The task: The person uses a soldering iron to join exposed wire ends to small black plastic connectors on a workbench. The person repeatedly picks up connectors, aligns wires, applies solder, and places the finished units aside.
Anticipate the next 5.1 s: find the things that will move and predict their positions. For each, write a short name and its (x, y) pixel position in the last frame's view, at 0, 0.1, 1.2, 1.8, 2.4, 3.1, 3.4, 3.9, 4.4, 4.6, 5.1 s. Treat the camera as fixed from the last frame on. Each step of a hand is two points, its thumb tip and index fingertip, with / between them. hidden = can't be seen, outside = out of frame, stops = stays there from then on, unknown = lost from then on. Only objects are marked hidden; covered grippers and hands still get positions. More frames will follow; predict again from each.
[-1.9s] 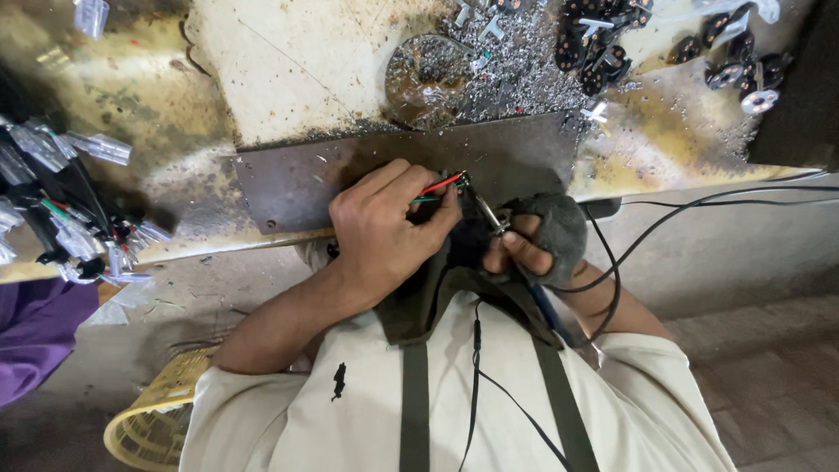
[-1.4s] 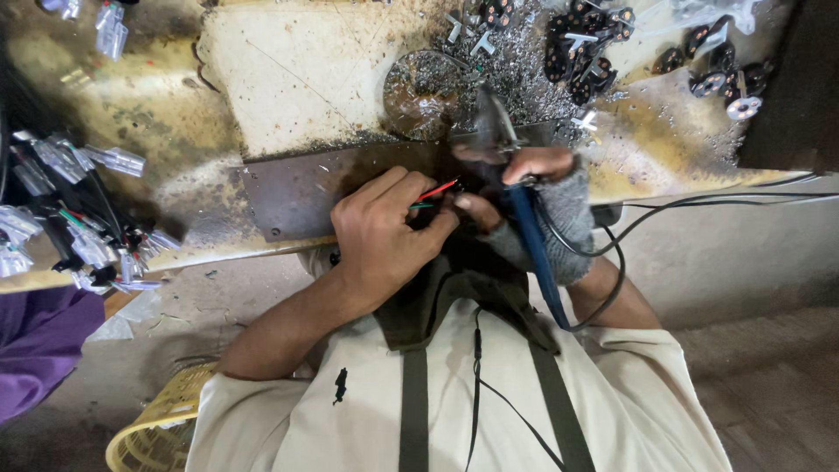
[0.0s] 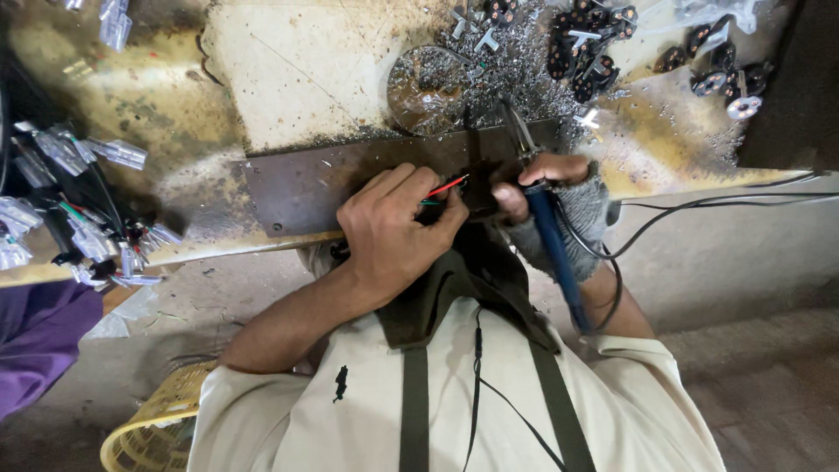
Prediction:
blue-handled soldering iron: (543, 216) (510, 218) (526, 217) (540, 207) (538, 220) (496, 234) (499, 235) (502, 236) (550, 273) (542, 276) (546, 270)
black cable with red and green wires: (437, 193) (431, 195) (423, 209) (419, 181) (391, 199) (421, 190) (417, 202) (425, 191) (434, 192) (438, 190) (443, 187)
small round black connector: (464, 182) (463, 185) (448, 214) (442, 189) (430, 222) (439, 191) (442, 190) (444, 187) (447, 179) stops
left hand: (452, 195)/(432, 194) (444, 205)/(427, 195) (428, 203)/(424, 193) (417, 175)/(408, 187) (417, 182)/(407, 186) (422, 195)/(412, 202) (431, 201)/(421, 199) (433, 193)/(425, 183) (441, 188)/(431, 178) stops
right hand: (495, 191)/(535, 173) (450, 206)/(492, 181) (450, 192)/(515, 163) (461, 192)/(485, 190) (491, 216)/(526, 176) (470, 203)/(446, 208) (471, 210)/(486, 205) (479, 212)/(490, 203) (514, 233)/(525, 220) (509, 223)/(513, 212) (519, 221)/(542, 218)

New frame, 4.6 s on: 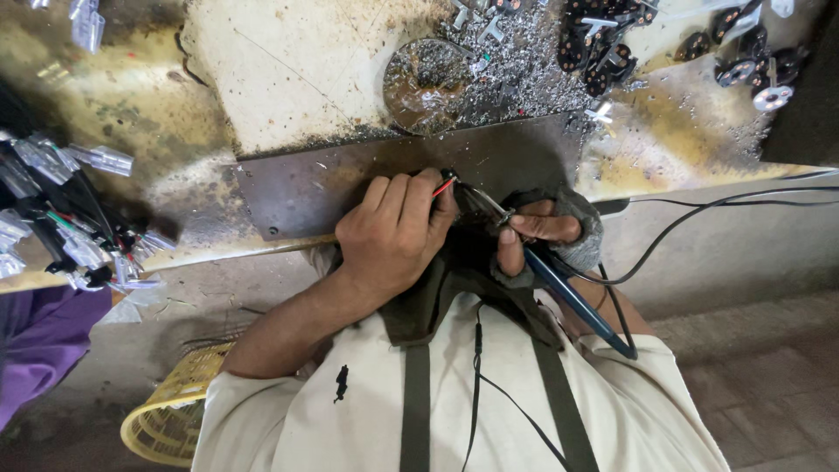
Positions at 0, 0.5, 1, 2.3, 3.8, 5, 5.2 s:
blue-handled soldering iron: (543, 269) (547, 266) (613, 132) (585, 171) (533, 226) (509, 240) (527, 253)
black cable with red and green wires: (439, 190) (444, 186) (442, 197) (430, 208) (417, 203) (428, 208) (425, 210)
small round black connector: (450, 177) (452, 174) (454, 191) (443, 203) (439, 197) (446, 203) (447, 204)
left hand: (442, 183)/(432, 176) (446, 182)/(436, 172) (444, 191)/(434, 191) (433, 205)/(423, 206) (419, 202)/(411, 200) (442, 214)/(431, 208) (444, 209)/(428, 208)
right hand: (511, 215)/(515, 204) (521, 215)/(544, 214) (577, 77)/(619, 44) (513, 166)/(587, 114) (476, 183)/(544, 181) (484, 210)/(476, 194) (500, 222)/(519, 206)

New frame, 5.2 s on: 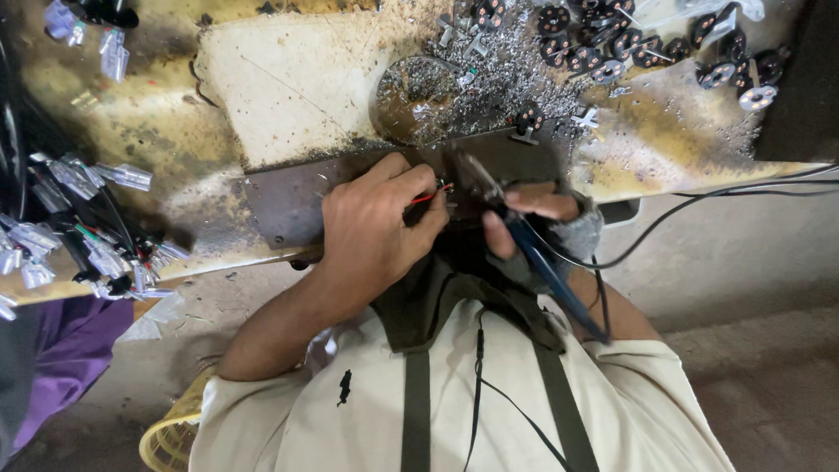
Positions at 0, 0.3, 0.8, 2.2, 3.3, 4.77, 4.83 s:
blue-handled soldering iron: (527, 243) (553, 262) (519, 276) (510, 269) (554, 230) (528, 200) (526, 198)
small round black connector: (528, 121) (528, 121) (528, 121) (528, 121) (528, 121) (481, 163) (477, 163)
left hand: (442, 197)/(426, 196) (440, 197)/(421, 195) (446, 200)/(425, 192) (440, 200)/(419, 190) (438, 196)/(416, 192) (438, 193)/(405, 170) (429, 201)/(388, 165)
right hand: (501, 212)/(518, 196) (512, 217)/(525, 207) (488, 240)/(502, 241) (485, 244)/(498, 250) (526, 204)/(539, 191) (472, 178)/(497, 160) (471, 184)/(487, 164)

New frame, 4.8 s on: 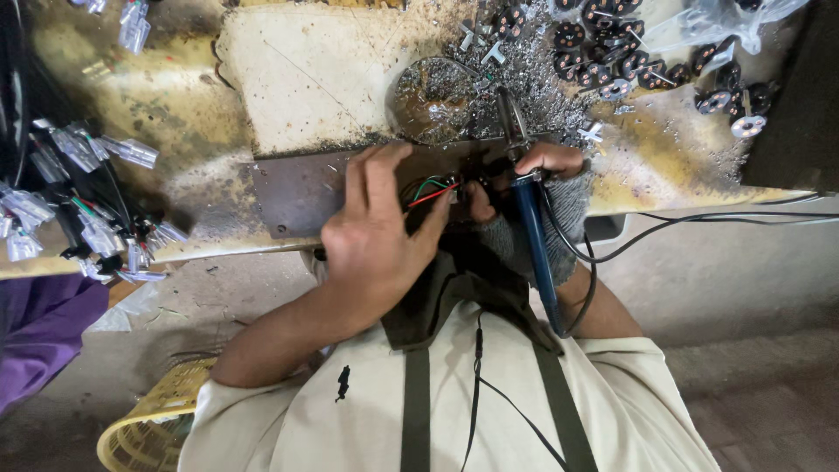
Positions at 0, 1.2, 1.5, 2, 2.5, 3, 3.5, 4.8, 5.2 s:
blue-handled soldering iron: (527, 210) (519, 218) (542, 215) (543, 212) (534, 235) (529, 220) (530, 219) (552, 261) (542, 269)
black cable with red and green wires: hidden hidden (486, 180) (452, 190) (452, 210) (448, 196) (452, 204) (434, 196) (430, 202)
left hand: (439, 203)/(402, 164) (40, 149)/outside (462, 241)/(441, 231) (443, 201)/(441, 190) (441, 203)/(444, 239) (438, 205)/(433, 195) (447, 206)/(440, 199) (444, 197)/(429, 191) (444, 205)/(429, 196)
right hand: (474, 192)/(492, 174) (474, 186)/(508, 174) (486, 191)/(538, 172) (470, 197)/(500, 168) (466, 207)/(483, 193) (469, 198)/(482, 198) (475, 194)/(525, 175) (513, 220)/(542, 208) (511, 230)/(522, 228)

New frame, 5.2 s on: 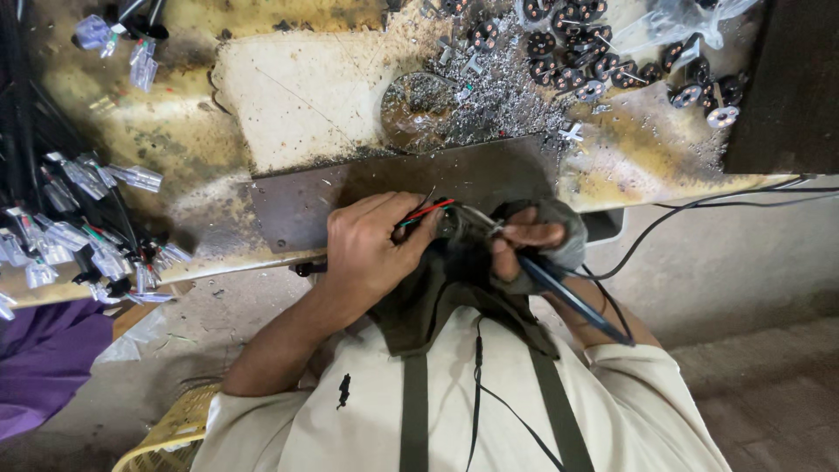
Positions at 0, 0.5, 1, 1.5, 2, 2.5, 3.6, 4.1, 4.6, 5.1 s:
blue-handled soldering iron: (537, 271) (539, 265) (538, 271) (539, 275) (520, 286) (500, 230) (528, 212) (526, 217) (525, 217) (502, 237)
black cable with red and green wires: (422, 212) (422, 210) (422, 210) (424, 209) (424, 207) (417, 208) (440, 223) (442, 204) (397, 179) (420, 209)
small round black connector: (447, 214) (447, 214) (447, 214) (445, 208) (443, 207) hidden (452, 228) (452, 217) (428, 183) (437, 211)
left hand: (436, 214)/(421, 207) (435, 213)/(418, 210) (434, 216)/(417, 211) (436, 213)/(418, 214) (436, 214)/(416, 213) (438, 219)/(416, 213) (438, 212)/(431, 209) (432, 208)/(428, 196) (412, 163)/(398, 168) (421, 204)/(412, 211)
right hand: (505, 235)/(515, 233) (500, 223)/(520, 212) (498, 233)/(517, 228) (502, 234)/(521, 227) (482, 255)/(501, 257) (462, 195)/(469, 176) (454, 201)/(476, 189) (456, 199)/(468, 200) (461, 195)/(492, 182) (471, 227)/(473, 219)

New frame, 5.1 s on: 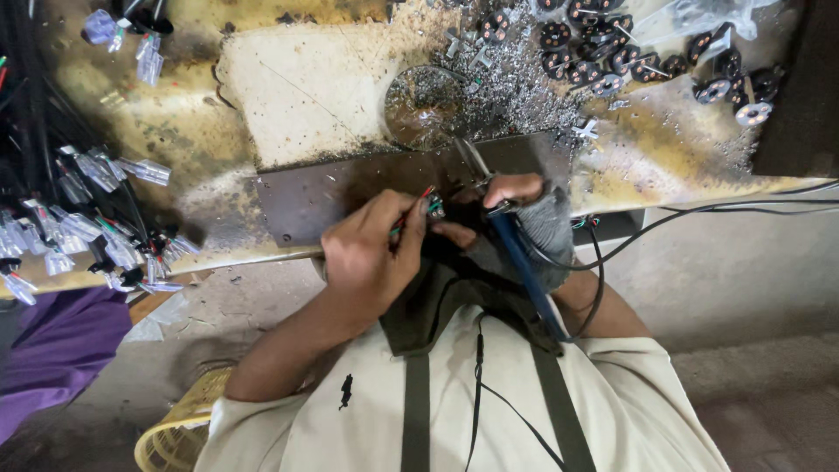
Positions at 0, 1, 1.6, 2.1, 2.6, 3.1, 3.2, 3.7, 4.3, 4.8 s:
blue-handled soldering iron: (507, 236) (503, 240) (526, 276) (532, 274) (529, 276) (540, 269) (521, 279) (532, 277) (583, 122) (531, 227)
left hand: (422, 201)/(411, 209) (425, 214)/(422, 202) (427, 210)/(419, 197) (430, 207)/(415, 206) (427, 211)/(419, 195) (427, 208)/(424, 187) (427, 211)/(424, 187) (427, 212)/(422, 193) stops
right hand: (476, 225)/(478, 216) (480, 202)/(482, 211) (493, 236)/(513, 235) (493, 229)/(503, 225) (493, 243)/(506, 245) (506, 224)/(519, 216) (485, 253)/(500, 254) (494, 244)/(511, 242) (571, 67)/(590, 53) (536, 186)/(514, 154)

